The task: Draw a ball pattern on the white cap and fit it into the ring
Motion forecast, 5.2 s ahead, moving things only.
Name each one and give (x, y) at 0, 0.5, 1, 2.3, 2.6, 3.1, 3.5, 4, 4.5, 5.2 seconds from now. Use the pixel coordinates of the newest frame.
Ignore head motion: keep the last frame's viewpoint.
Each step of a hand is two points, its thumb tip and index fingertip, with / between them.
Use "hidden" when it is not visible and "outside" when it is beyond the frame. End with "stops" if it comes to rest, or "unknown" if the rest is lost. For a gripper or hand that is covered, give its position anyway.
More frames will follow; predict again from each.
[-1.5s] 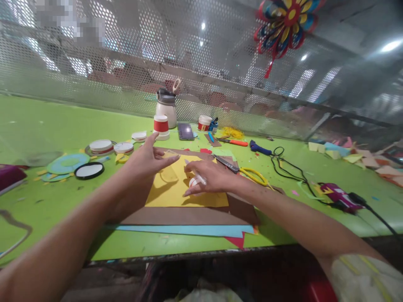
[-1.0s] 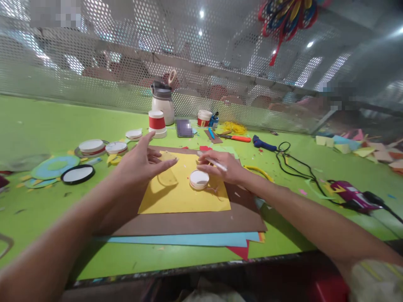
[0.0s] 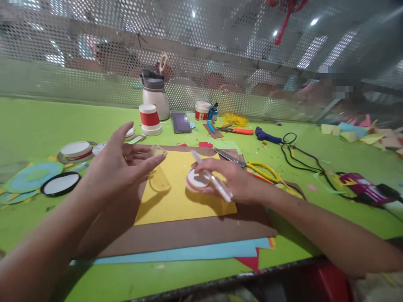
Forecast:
white round cap: (198, 180) (186, 193) (205, 185) (201, 186) (200, 186) stops
clear plastic protractor: (156, 165) (163, 175) (162, 176) (194, 187) (186, 183) (192, 188) (191, 190) (195, 188) stops
white translucent pen: (212, 177) (195, 191) (211, 181) (222, 173) (217, 181) (219, 182) (219, 182) (219, 183) (220, 181) (229, 167)
left hand: (165, 156)/(133, 124) (172, 163)/(146, 137) (172, 161)/(147, 139) (194, 202)/(199, 155) (190, 199)/(189, 155) (194, 202)/(196, 157) (193, 202)/(194, 159) (198, 200)/(199, 157) (199, 200)/(200, 160) (199, 201)/(199, 161)
right hand: (197, 192)/(190, 176) (189, 192)/(187, 180) (201, 192)/(199, 185) (208, 174)/(202, 169) (205, 189)/(199, 177) (206, 186)/(200, 179) (206, 185)/(200, 180) (207, 187)/(200, 180) (208, 181)/(200, 180) (213, 165)/(205, 167)

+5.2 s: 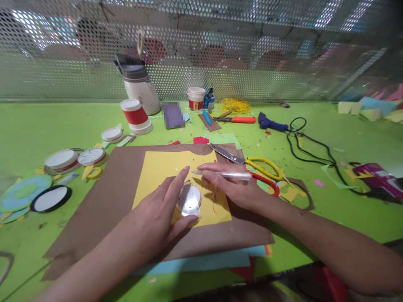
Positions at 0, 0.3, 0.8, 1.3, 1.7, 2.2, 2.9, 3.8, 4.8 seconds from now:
white translucent pen: (222, 174) (232, 170) (229, 176) (224, 182) (222, 184) (222, 185) (224, 185) (223, 186) (222, 188)
left hand: (192, 210)/(188, 169) (190, 212)/(186, 170) (192, 211)/(187, 170) (191, 213)/(186, 173) (191, 213)/(187, 173) (193, 213)/(187, 175) (192, 212)/(188, 176) (193, 212)/(189, 178) (193, 214)/(191, 178)
right hand: (203, 175)/(196, 174) (205, 176)/(208, 181) (202, 183)/(206, 190) (205, 186)/(206, 188) (204, 187)/(204, 191) (204, 189)/(204, 192) (204, 190)/(204, 193) (203, 190)/(204, 195) (203, 192)/(206, 198)

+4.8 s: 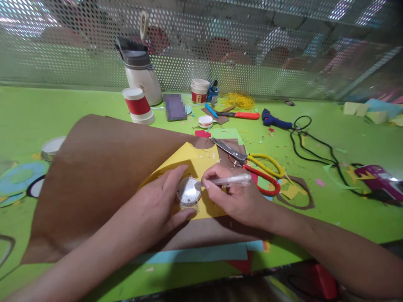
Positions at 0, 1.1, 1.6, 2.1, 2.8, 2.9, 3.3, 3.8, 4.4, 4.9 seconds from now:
clear plastic protractor: (188, 193) (187, 193) (188, 193) (187, 194) (187, 193) (186, 193) (186, 193) (173, 181) (176, 185) (188, 192)
white translucent pen: (223, 181) (224, 183) (225, 183) (224, 183) (224, 182) (226, 179) (222, 171) (215, 174) (204, 176) (220, 167)
left hand: (191, 207)/(191, 171) (192, 206)/(188, 171) (192, 206)/(188, 171) (191, 206)/(187, 172) (192, 207)/(187, 173) (192, 205)/(187, 173) (191, 206)/(185, 169) (178, 196)/(168, 149) (187, 198)/(170, 154) (191, 207)/(185, 159)
right hand: (203, 185)/(206, 191) (205, 188)/(207, 194) (205, 189)/(207, 195) (206, 189)/(207, 195) (205, 187)/(207, 193) (208, 183)/(209, 189) (207, 172)/(200, 172) (200, 182)/(192, 175) (186, 205)/(187, 178) (204, 185)/(202, 169)

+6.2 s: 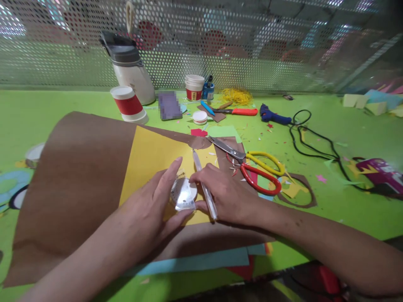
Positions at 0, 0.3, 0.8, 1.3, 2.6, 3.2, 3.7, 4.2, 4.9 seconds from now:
white translucent pen: (205, 185) (204, 184) (217, 170) (229, 179) (225, 184) (224, 183) (224, 183) (223, 183) (220, 187)
left hand: (190, 207)/(182, 161) (188, 208)/(183, 162) (188, 208)/(184, 165) (188, 207)/(183, 166) (189, 208)/(184, 170) (187, 206)/(184, 169) (187, 207)/(184, 170) (187, 206)/(183, 171) (187, 205)/(183, 173)
right hand: (191, 204)/(190, 188) (192, 202)/(190, 186) (202, 177)/(193, 168) (205, 178)/(207, 185) (201, 183)/(204, 190) (200, 183)/(205, 191) (201, 182)/(206, 191) (201, 183)/(204, 192) (197, 184)/(202, 194)

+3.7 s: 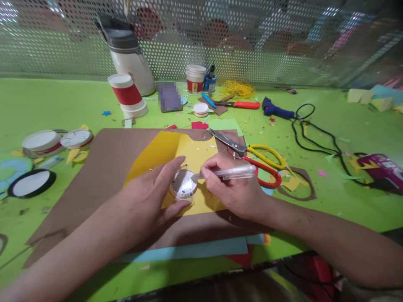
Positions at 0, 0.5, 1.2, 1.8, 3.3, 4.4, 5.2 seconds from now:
clear plastic protractor: (182, 185) (182, 185) (182, 184) (182, 186) (160, 167) (185, 181) (186, 181)
white translucent pen: (224, 174) (224, 174) (221, 177) (221, 181) (197, 172) (221, 163) (210, 174)
left hand: (186, 198)/(184, 161) (187, 197)/(183, 162) (187, 196)/(183, 164) (188, 198)/(185, 166) (167, 180)/(148, 130) (190, 195)/(186, 149) (193, 195)/(193, 150)
right hand: (201, 173)/(206, 182) (201, 174)/(204, 182) (197, 174)/(202, 184) (196, 181)/(203, 191) (184, 194)/(178, 172) (202, 169)/(203, 162) (201, 186)/(195, 174)

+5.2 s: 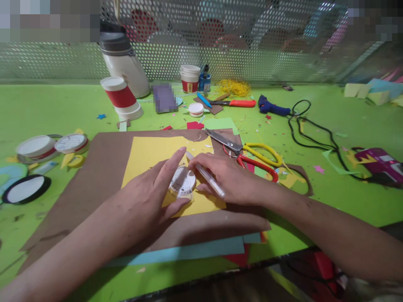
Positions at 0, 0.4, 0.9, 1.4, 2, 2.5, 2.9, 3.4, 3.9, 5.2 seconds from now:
clear plastic protractor: (180, 182) (179, 183) (179, 183) (179, 183) (180, 183) (180, 183) (180, 184) (181, 183) (181, 183) (154, 164)
white translucent pen: (205, 174) (205, 176) (214, 162) (221, 158) (218, 160) (216, 160) (217, 161) (216, 162) (217, 163) (194, 169)
left hand: (188, 197)/(186, 151) (187, 196)/(183, 153) (188, 195)/(183, 153) (185, 195)/(180, 154) (185, 196)/(182, 157) (185, 195)/(181, 158) (185, 195)/(183, 158) (186, 195)/(182, 159) (186, 194)/(182, 160) (165, 178)/(138, 124)
right hand: (197, 187)/(190, 175) (196, 189)/(189, 174) (199, 169)/(193, 161) (198, 164)/(202, 177) (196, 166)/(198, 176) (195, 166)/(198, 176) (195, 166)/(199, 177) (194, 168)/(196, 177) (195, 169)/(200, 183) (184, 189)/(177, 172)

